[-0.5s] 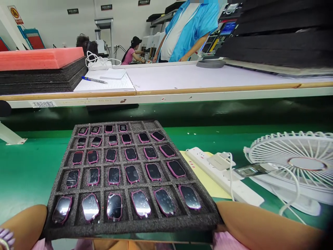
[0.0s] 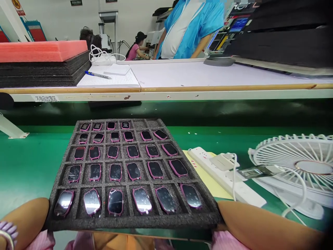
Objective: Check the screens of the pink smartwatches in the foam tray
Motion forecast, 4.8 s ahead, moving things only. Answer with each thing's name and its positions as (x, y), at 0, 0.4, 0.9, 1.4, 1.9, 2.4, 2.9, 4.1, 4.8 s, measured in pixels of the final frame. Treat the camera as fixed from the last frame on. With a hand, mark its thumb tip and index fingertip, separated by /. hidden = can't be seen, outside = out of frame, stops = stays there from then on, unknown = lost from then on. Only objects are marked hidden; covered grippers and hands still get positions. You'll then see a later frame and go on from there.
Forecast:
pink smartwatch: hidden hidden (117, 133) (123, 136) (123, 137) (123, 137) (121, 101) (116, 104) (118, 125)
pink smartwatch: hidden hidden (134, 136) (137, 137) (136, 137) (136, 137) (140, 103) (143, 106) (136, 128)

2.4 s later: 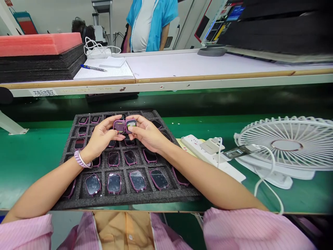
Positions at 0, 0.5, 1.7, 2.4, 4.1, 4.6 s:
pink smartwatch: (120, 126) (116, 91) (111, 93) (114, 115) (93, 99) (128, 120)
pink smartwatch: (131, 126) (132, 91) (133, 93) (130, 116) (150, 102) (138, 124)
left hand: (120, 132)/(121, 116) (114, 98)/(117, 76) (121, 106)/(114, 78) (119, 122)/(116, 106) (98, 102)/(100, 91) (130, 126)/(130, 115)
right hand: (126, 130)/(126, 120) (133, 77)/(127, 81) (136, 108)/(127, 81) (129, 125)/(125, 109) (143, 104)/(141, 100) (137, 127)/(134, 118)

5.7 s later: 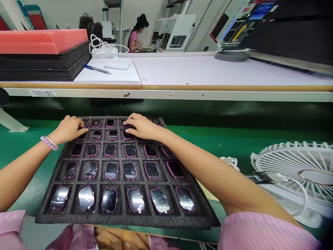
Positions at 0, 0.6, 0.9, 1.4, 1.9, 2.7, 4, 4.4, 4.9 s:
pink smartwatch: (82, 135) (82, 131) (92, 126) (107, 139) stops
pink smartwatch: (96, 135) (96, 133) (113, 132) (117, 143) stops
left hand: (87, 129)/(83, 128) (81, 135)/(80, 132) (98, 128)/(96, 123) (112, 142)/(110, 132) (110, 142)/(111, 128) stops
right hand: (127, 130)/(122, 124) (94, 136)/(93, 133) (107, 132)/(107, 128) (120, 146)/(114, 134) (121, 144)/(115, 133) stops

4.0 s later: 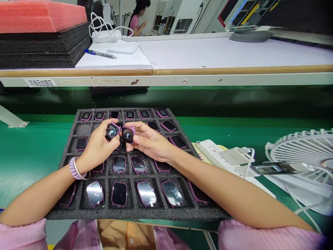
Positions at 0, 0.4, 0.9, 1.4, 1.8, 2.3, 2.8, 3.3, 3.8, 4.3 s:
pink smartwatch: (112, 131) (112, 131) (112, 131) (116, 131) (118, 132) stops
pink smartwatch: (128, 135) (128, 135) (128, 134) (133, 131) (132, 133) stops
left hand: (117, 136)/(118, 121) (118, 136)/(118, 121) (119, 135)/(118, 121) (119, 128)/(117, 121) (122, 135)/(119, 126) (123, 136)/(121, 126) (122, 138)/(121, 127) (121, 133)/(122, 128) (122, 136)/(122, 128) (124, 136)/(122, 128)

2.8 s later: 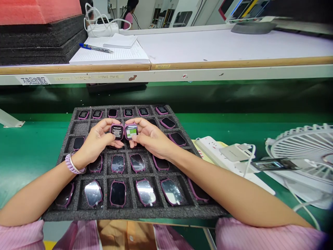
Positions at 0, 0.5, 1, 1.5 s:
right hand: (130, 140)/(127, 125) (128, 132)/(128, 126) (129, 139)/(127, 126) (129, 135)/(126, 125)

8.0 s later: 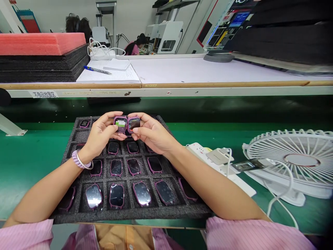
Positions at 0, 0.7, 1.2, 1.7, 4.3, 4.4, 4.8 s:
pink smartwatch: (121, 124) (112, 70) (118, 72) (118, 73) hidden (24, 93) (81, 131)
pink smartwatch: (134, 124) (135, 69) (140, 72) (140, 74) (197, 25) (103, 102) (96, 131)
left hand: (121, 127)/(121, 114) (113, 82)/(112, 47) (130, 84)/(119, 51) (133, 82)/(119, 56) unknown
right hand: (131, 133)/(128, 118) (146, 37)/(128, 55) (139, 84)/(135, 57) (139, 88)/(134, 59) (159, 22)/(147, 42) (100, 96)/(107, 90) (96, 139)/(93, 125)

